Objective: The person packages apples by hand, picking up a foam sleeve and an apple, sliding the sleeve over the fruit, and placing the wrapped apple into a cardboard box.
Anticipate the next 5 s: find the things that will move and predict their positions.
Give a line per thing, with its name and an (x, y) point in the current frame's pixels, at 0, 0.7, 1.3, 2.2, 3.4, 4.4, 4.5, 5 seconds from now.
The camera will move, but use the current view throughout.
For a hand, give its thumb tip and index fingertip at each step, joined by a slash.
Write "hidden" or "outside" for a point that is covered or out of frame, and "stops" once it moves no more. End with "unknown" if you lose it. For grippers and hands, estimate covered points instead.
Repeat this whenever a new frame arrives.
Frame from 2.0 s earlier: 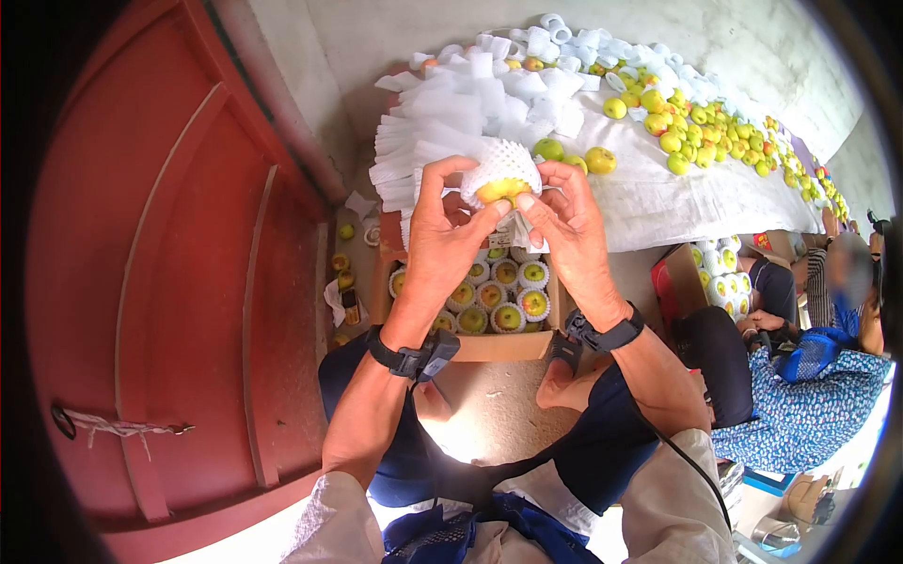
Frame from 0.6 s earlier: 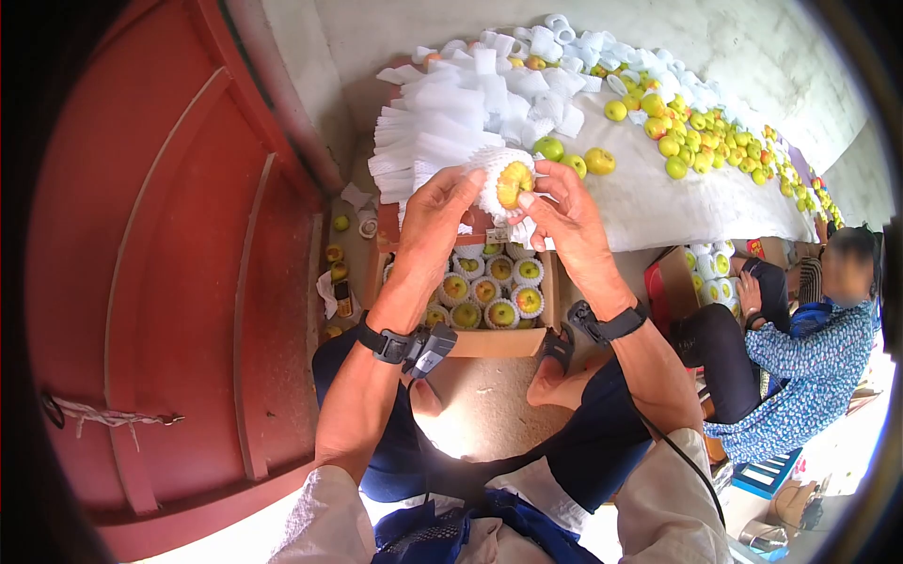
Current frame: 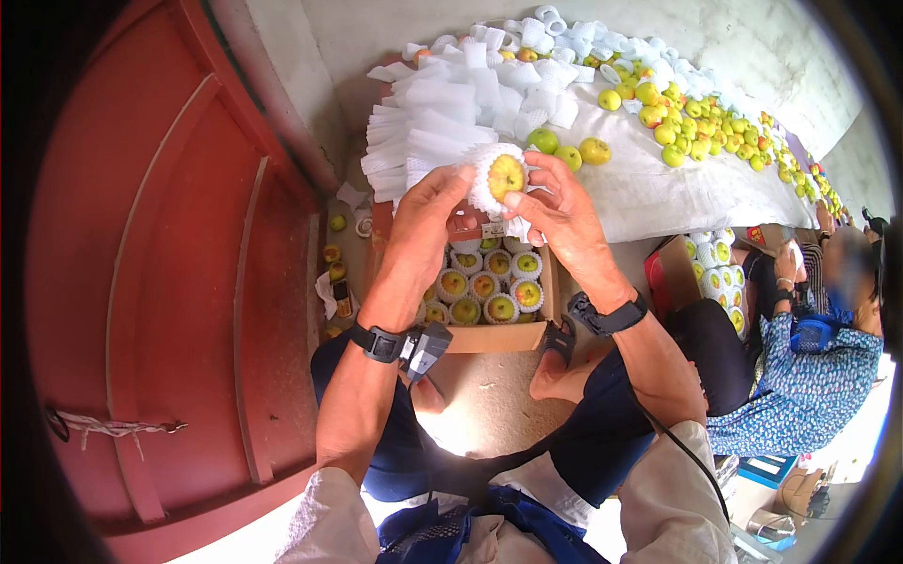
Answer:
yellow-red apple in white foam sleeve: (499, 176) (509, 201) (496, 266) (436, 272) (426, 280) (422, 283) (425, 283) hidden
left hand: (464, 171)/(481, 175) (476, 181)/(490, 191) (366, 160)/(386, 167) (344, 167)/(362, 169) (329, 166)/(350, 164) (358, 148)/(380, 146) (370, 147)/(390, 146) (444, 154)/(464, 159)
right hand: (512, 196)/(523, 161) (494, 233)/(507, 155) (503, 287)/(487, 246) (437, 286)/(431, 258) (429, 289)/(425, 269) (437, 302)/(426, 275) (445, 290)/(436, 265) (534, 156)/(533, 149)

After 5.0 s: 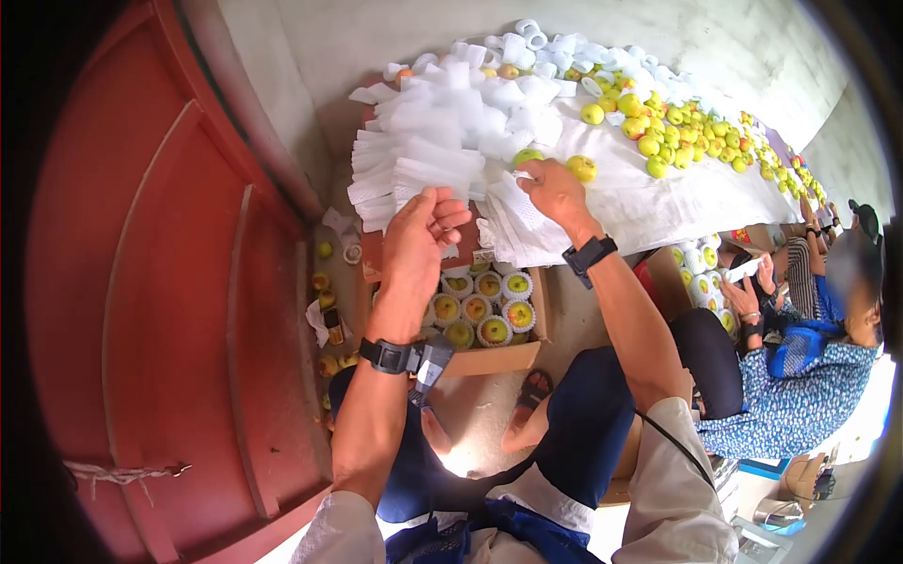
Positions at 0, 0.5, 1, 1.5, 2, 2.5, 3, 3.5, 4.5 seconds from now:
folded white foam sleeve: hidden (518, 126) (519, 142) (502, 171) (498, 177) (480, 186) (484, 190) (479, 197) (464, 194)
left hand: (427, 191)/(448, 194) (438, 187)/(461, 192) (456, 190)/(463, 186) (472, 198)/(472, 179) (477, 199)/(477, 180) (477, 197)/(468, 189) (477, 198)/(470, 197) (452, 196)/(461, 200) (437, 199)/(455, 188)
right hand: (518, 183)/(517, 174) (505, 151)/(522, 135) (545, 170)/(536, 157) (520, 191)/(514, 191) (517, 198)/(505, 195) (501, 212)/(500, 202) (492, 221)/(502, 215) (513, 201)/(509, 197) (545, 181)/(525, 179)

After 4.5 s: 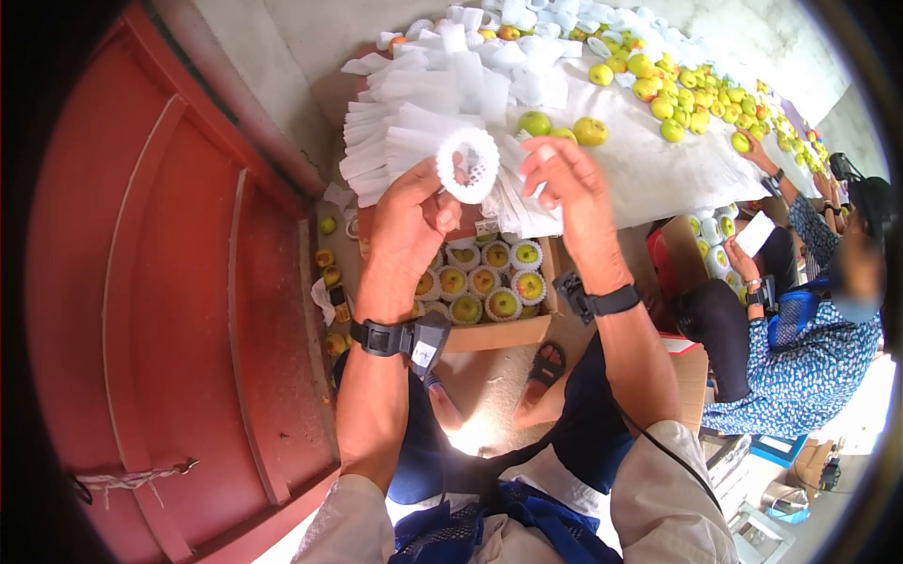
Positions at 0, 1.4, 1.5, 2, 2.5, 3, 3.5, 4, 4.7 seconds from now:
folded white foam sleeve: (467, 165) (449, 160) (451, 160) (454, 158) (449, 159) (462, 160) (490, 164) (530, 181) (577, 176)
yellow-green apple: (563, 138) (563, 138) (563, 138) (563, 138) (559, 145) (566, 180) stops
left hand: (440, 171)/(457, 158) (419, 166)/(432, 166) (421, 165)/(433, 167) (423, 164)/(434, 166) (420, 164)/(433, 165) (430, 161)/(446, 163) (458, 164)/(473, 168) (498, 178)/(515, 179) (557, 169)/(564, 174)
right hand: (552, 151)/(532, 148) (532, 166)/(539, 184) (543, 162)/(545, 185) (568, 163)/(581, 157) (550, 155)/(570, 134) (566, 199)/(574, 164) (581, 184)/(578, 162) (569, 164)/(539, 163) (600, 163)/(592, 166)

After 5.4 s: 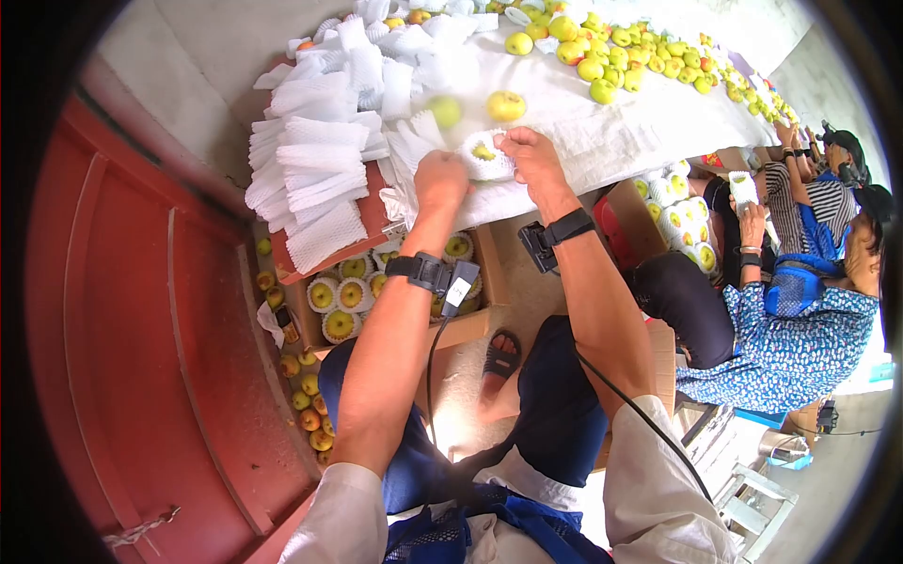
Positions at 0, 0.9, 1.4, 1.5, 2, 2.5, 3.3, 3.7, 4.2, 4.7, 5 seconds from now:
folded white foam sleeve: (487, 155) (496, 157) (484, 157) (482, 158) (473, 162) (470, 164) (469, 164) (464, 168) (472, 163) stops
yellow-green apple: (484, 152) (499, 156) (485, 156) (482, 157) (473, 159) (472, 162) (469, 163) (464, 165) (473, 159) (480, 157) (473, 156)
left hand: (457, 155)/(458, 162) (469, 160)/(469, 166) (450, 161)/(459, 161) (447, 162)/(457, 162) (436, 166)/(446, 162) (439, 169)/(448, 165) (436, 172)/(452, 166) (432, 176)/(450, 169) (438, 178)/(453, 168) (448, 152)/(457, 156) (457, 158)/(450, 160)
right hand: (495, 140)/(498, 143) (515, 136)/(516, 141) (507, 134)/(501, 141) (505, 133)/(498, 139) (495, 134)/(485, 136) (493, 138)/(484, 141) (490, 137)/(483, 139) (485, 141)/(479, 142) (496, 135)/(487, 136) (499, 129)/(487, 131) (514, 129)/(500, 132)

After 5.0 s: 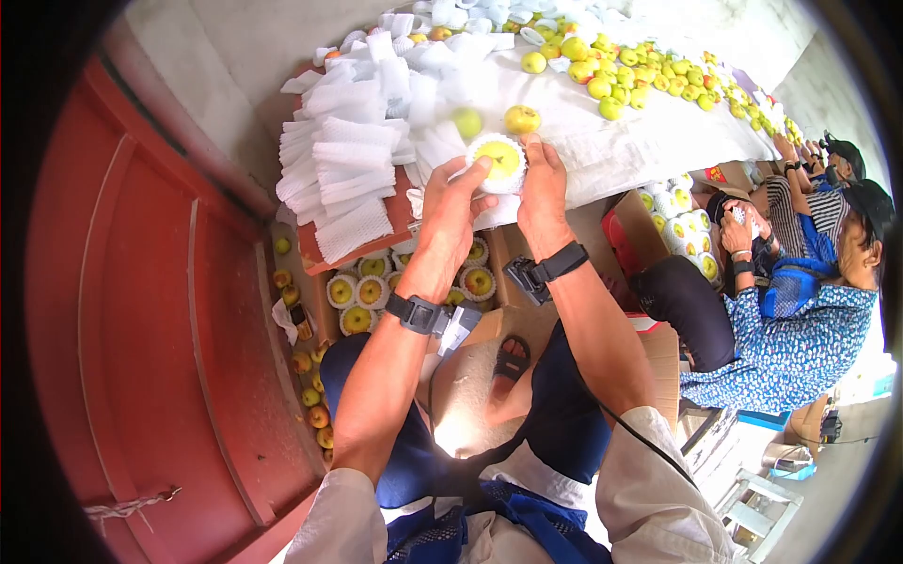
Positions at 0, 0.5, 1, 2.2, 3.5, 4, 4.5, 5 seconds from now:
folded white foam sleeve: (497, 162) (502, 162) (477, 168) (395, 316) (366, 319) (360, 322) stops
yellow-green apple: (497, 159) (502, 158) (477, 164) (399, 312) (366, 316) (359, 320) stops
left hand: (485, 159)/(475, 162) (483, 158)/(494, 160) (464, 161)/(470, 158) (253, 169)/(277, 166) (199, 201)/(215, 193) (198, 207)/(214, 198) stops
right hand: (533, 137)/(520, 140) (548, 130)/(544, 129) (523, 132)/(512, 134) (444, 313)/(420, 278) (407, 319)/(387, 294) (399, 321)/(380, 295) (388, 329)/(384, 296) (385, 329)/(382, 300)

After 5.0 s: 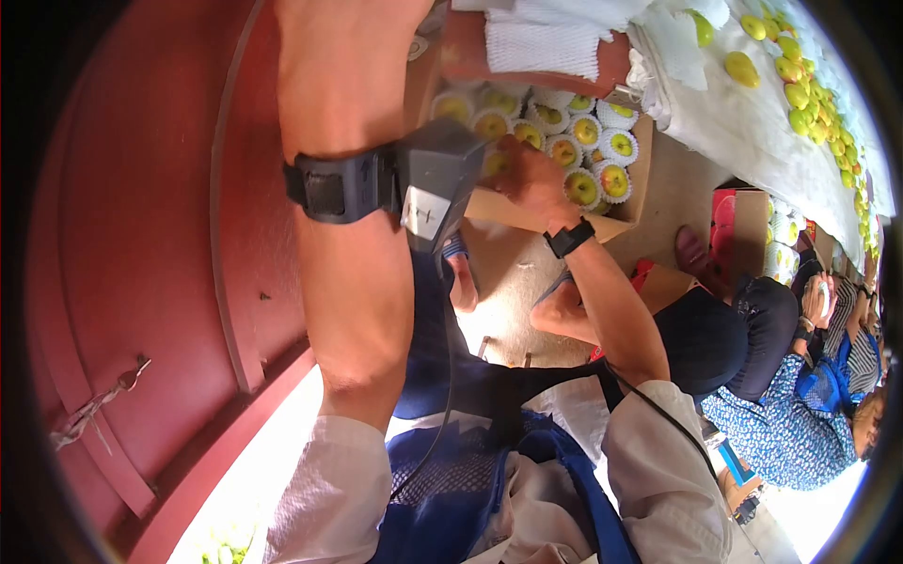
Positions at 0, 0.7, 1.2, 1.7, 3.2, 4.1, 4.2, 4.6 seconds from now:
folded white foam sleeve: (495, 168) (554, 186) (554, 186) (554, 186) hidden hidden hidden hidden
yellow-green apple: (495, 166) (555, 186) (555, 186) (555, 186) hidden hidden hidden hidden
long white foam net sleeve: hidden (708, 52) (708, 52) (701, 44) (766, 47) (741, 10) outside outside
left hand: outside outside outside outside (695, 21)/(700, 17) outside outside outside
right hand: (491, 183)/(501, 146) (539, 170)/(547, 151) (722, 96)/(724, 90) (708, 55)/(710, 43) (742, 49)/(737, 28) (738, 70)/(720, 38) (726, 69)/(709, 46) (725, 62)/(731, 58)

